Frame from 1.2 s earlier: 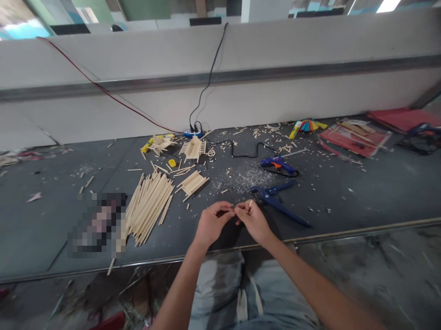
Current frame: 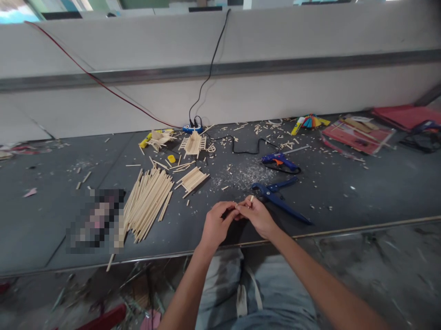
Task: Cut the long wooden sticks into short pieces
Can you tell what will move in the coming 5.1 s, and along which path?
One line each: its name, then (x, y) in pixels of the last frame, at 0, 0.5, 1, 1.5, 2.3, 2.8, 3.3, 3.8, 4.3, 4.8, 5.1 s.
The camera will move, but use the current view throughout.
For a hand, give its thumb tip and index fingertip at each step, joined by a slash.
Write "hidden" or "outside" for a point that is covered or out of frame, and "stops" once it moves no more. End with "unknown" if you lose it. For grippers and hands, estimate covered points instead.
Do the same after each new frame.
left hand: (236, 211)/(238, 207) (237, 214)/(238, 208) (226, 204)/(229, 204) (230, 207)/(233, 199) (238, 214)/(238, 207) (240, 217)/(242, 208) (239, 217)/(241, 209) (239, 215)/(242, 213) (240, 217)/(242, 210) stops

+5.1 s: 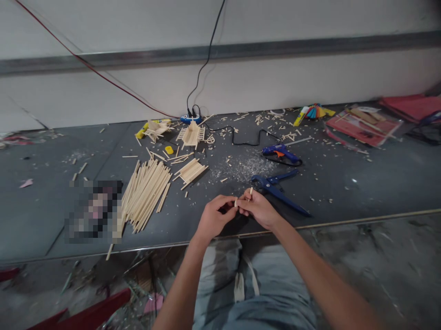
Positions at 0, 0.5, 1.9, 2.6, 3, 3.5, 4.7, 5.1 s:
short wooden stick: (251, 192) (254, 192) (254, 192) (229, 188) (203, 181) hidden (239, 193) (239, 193)
tiny wooden piece: (236, 204) (237, 204) (237, 204) (195, 196) (184, 194) hidden (207, 162) (207, 162)
left hand: (234, 208)/(239, 201) (235, 208)/(240, 201) (236, 209)/(241, 204) (198, 202)/(197, 195) (186, 200)/(185, 194) (219, 166)/(217, 165) (186, 193)/(187, 184) (188, 190)/(191, 190)
right hand: (239, 203)/(249, 200) (240, 202)/(251, 200) (240, 202)/(251, 201) (219, 199)/(228, 196) (196, 192)/(203, 189) unknown

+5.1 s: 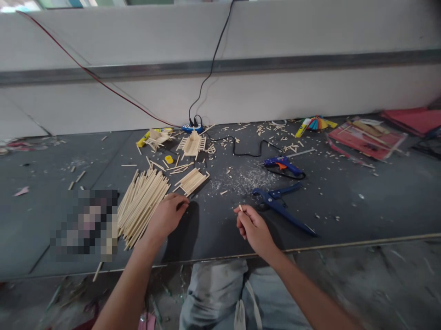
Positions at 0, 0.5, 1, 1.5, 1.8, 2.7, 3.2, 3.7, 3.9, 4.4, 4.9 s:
short wooden stick: (240, 209) (241, 209) (242, 208) (243, 209) (242, 208) (235, 213) (233, 218) (236, 222) (237, 221) (234, 217) (231, 218)
left hand: (187, 204)/(190, 203) (187, 204)/(189, 200) (183, 206)/(188, 204) (183, 206)/(187, 205) (185, 206)/(188, 204) (195, 205)/(198, 203) (226, 218)/(229, 215) (228, 222)/(230, 218) (227, 217)/(229, 212) (228, 215)/(231, 213) (226, 219)/(225, 214)
right hand: (239, 212)/(235, 213) (240, 212)/(236, 213) (240, 212)/(237, 213) (241, 212)/(237, 213) (241, 212)/(236, 213) (236, 218)/(233, 211) (234, 222)/(233, 220) stops

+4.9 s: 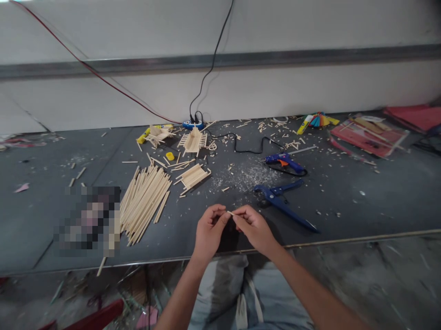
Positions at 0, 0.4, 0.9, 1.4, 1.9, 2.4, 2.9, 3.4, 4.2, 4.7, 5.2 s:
short wooden stick: (233, 214) (232, 216) (232, 217) (233, 219) (233, 223) (233, 214) (231, 214) (226, 210) (236, 205) stops
left hand: (229, 215)/(227, 211) (229, 216)/(230, 217) (230, 218)/(232, 218) (232, 224)/(232, 224) (231, 225)/(232, 226) (230, 219)/(231, 213) (229, 216)/(230, 212) (219, 213)/(221, 210) (229, 227)/(238, 219) (233, 227)/(241, 221) (233, 227)/(241, 222)

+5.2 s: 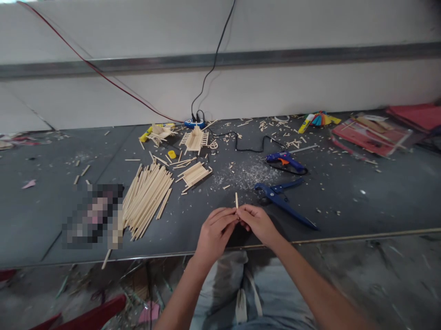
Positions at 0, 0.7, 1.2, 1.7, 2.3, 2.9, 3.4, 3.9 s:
short wooden stick: (236, 202) (237, 201) (237, 202) (236, 202) (238, 203) (240, 199) (246, 206) (245, 208)
left hand: (233, 223)/(241, 218) (233, 221)/(236, 212) (234, 221)/(237, 212) (235, 222)/(238, 212) (235, 221)/(237, 215) (233, 221)/(234, 213) (231, 220)/(231, 212) (229, 217)/(229, 214)

